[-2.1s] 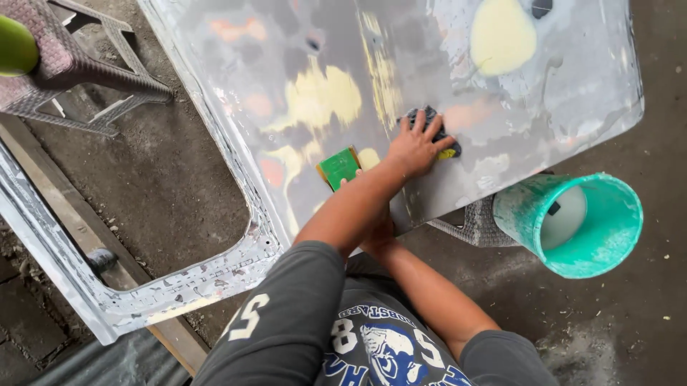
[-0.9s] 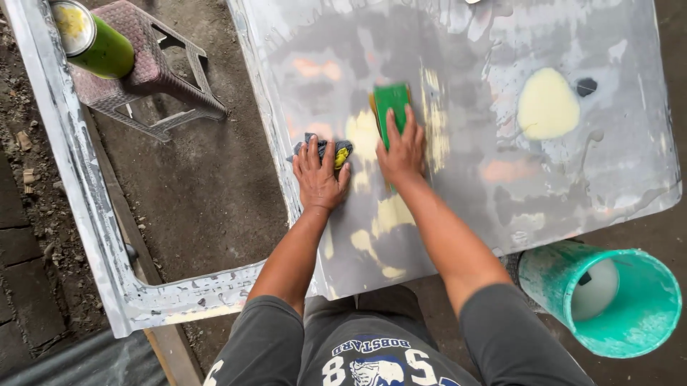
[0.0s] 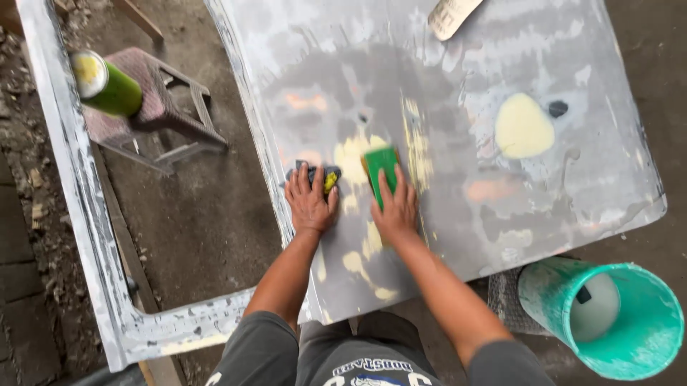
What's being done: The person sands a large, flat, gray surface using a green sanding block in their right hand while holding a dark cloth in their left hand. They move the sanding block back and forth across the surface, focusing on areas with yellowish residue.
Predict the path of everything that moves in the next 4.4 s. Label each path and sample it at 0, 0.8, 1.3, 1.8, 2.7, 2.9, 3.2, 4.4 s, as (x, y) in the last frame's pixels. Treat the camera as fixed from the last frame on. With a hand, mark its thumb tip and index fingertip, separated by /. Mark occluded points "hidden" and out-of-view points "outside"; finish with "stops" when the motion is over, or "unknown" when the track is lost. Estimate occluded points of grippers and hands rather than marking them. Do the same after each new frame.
green sanding block with sandpaper: (385, 184) (396, 224) (383, 150) (383, 142) (383, 177) (386, 205) (363, 126) (346, 146)
right hand: (374, 203)/(381, 172) (387, 240)/(393, 210) (371, 166)/(380, 135) (368, 159)/(378, 127) (372, 195)/(379, 164) (374, 218)/(380, 188) (353, 141)/(359, 109) (342, 165)/(340, 134)

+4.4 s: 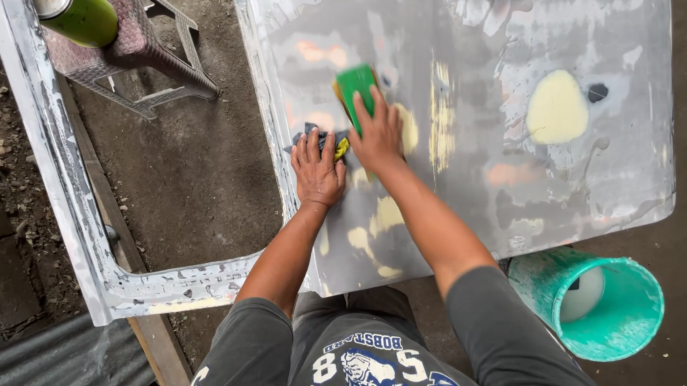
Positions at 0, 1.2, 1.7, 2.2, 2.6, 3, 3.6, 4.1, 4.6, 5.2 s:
green sanding block with sandpaper: (362, 109) (374, 144) (380, 179) (375, 154) (403, 125) (404, 209) (403, 206) (400, 181) (380, 129) (400, 121)
right hand: (354, 131)/(357, 94) (364, 165)/(369, 130) (371, 200)/(376, 167) (366, 178)/(373, 144) (387, 141)/(400, 108) (392, 226)/(401, 198) (390, 218)/(400, 188) (386, 202)/(397, 171) (366, 149)/(377, 116) (383, 134)/(397, 101)

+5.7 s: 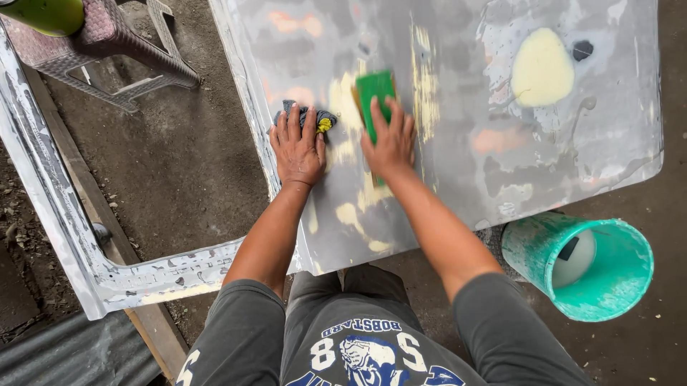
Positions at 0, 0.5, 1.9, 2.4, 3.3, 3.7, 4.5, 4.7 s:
green sanding block with sandpaper: (379, 116) (399, 173) (386, 147) (375, 188) (348, 111) (364, 175) (363, 157) (343, 64)
right hand: (366, 135)/(375, 99) (383, 196)/(392, 166) (373, 165)/(382, 132) (367, 205)/(370, 173) (338, 132)/(343, 94) (354, 195)/(359, 161) (354, 176)/(357, 141) (331, 86)/(336, 43)

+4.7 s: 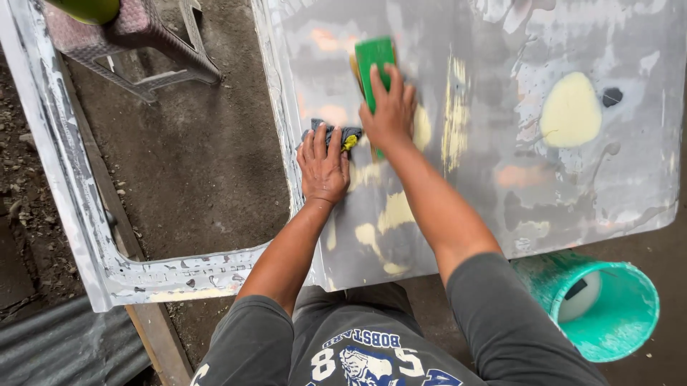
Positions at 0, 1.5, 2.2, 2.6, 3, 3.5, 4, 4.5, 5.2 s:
green sanding block with sandpaper: (379, 88) (384, 114) (429, 131) (416, 182) (415, 202) (425, 127) (425, 153) (425, 161) (426, 163)
dark gray and yellow cloth: (334, 138) (334, 138) (335, 137) (334, 137) (335, 137) (335, 136) (335, 137) (335, 135) (368, 145)
left hand: (344, 156)/(337, 128) (343, 156)/(337, 130) (344, 154)/(338, 129) (344, 156)/(337, 128) (343, 155)/(336, 128) (343, 154)/(336, 128) (344, 153)/(337, 127) (344, 152)/(337, 126) (400, 174)/(373, 135)
right hand: (364, 108)/(375, 68) (371, 136)/(381, 98) (408, 151)/(426, 119) (400, 198)/(414, 169) (400, 220)/(413, 191) (406, 142)/(423, 111) (407, 175)/(423, 150) (407, 194)/(425, 171) (414, 201)/(431, 172)

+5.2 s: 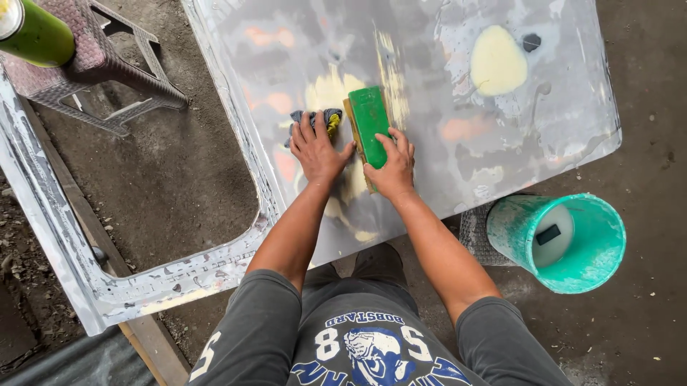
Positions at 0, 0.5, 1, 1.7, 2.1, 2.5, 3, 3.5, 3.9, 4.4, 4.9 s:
green sanding block with sandpaper: (371, 130) (373, 137) (373, 134) (367, 143) (371, 107) (379, 162) (381, 166) (372, 112) (350, 114) (366, 139) (357, 179)
dark gray and yellow cloth: (317, 123) (318, 127) (313, 136) (307, 135) (307, 137) (307, 137) (309, 137) (309, 137) (305, 136) stops
left hand: (352, 145)/(319, 113) (332, 146)/(321, 118) (325, 152)/(316, 127) (316, 151)/(305, 125) (315, 153)/(305, 127) (316, 153)/(305, 127) (317, 154)/(307, 128) (317, 153)/(307, 127) (314, 152)/(302, 127) stops
right hand: (369, 167)/(378, 137) (367, 172)/(373, 144) (362, 157)/(378, 123) (356, 165)/(370, 132) (358, 128)/(374, 94) (367, 186)/(381, 154) (370, 188)/(384, 156) (359, 133)/(374, 98) (340, 136)/(352, 100) (358, 163)/(367, 128) (356, 202)/(356, 170)

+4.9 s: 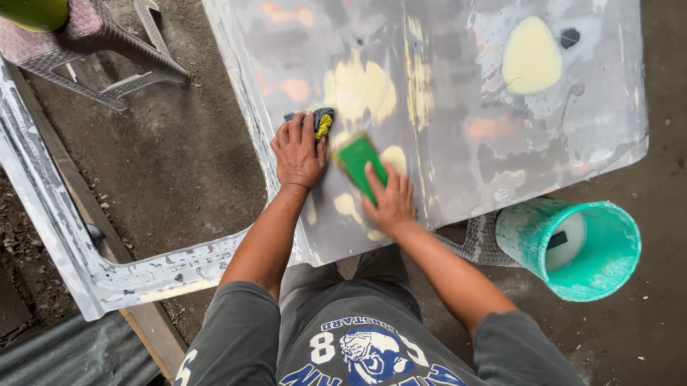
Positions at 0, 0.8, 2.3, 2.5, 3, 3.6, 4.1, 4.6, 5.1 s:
green sanding block with sandpaper: (368, 174) (381, 86) (370, 187) (383, 118) (372, 178) (373, 181) (368, 167) (383, 119) (386, 88)
right hand: (366, 198)/(368, 164) (368, 113)/(381, 73) (368, 204)/(374, 170) (373, 144)/(384, 107) (369, 204)/(373, 170) (369, 207)/(375, 172) (363, 194)/(367, 158) (371, 146)/(386, 109) (372, 117)/(385, 79)

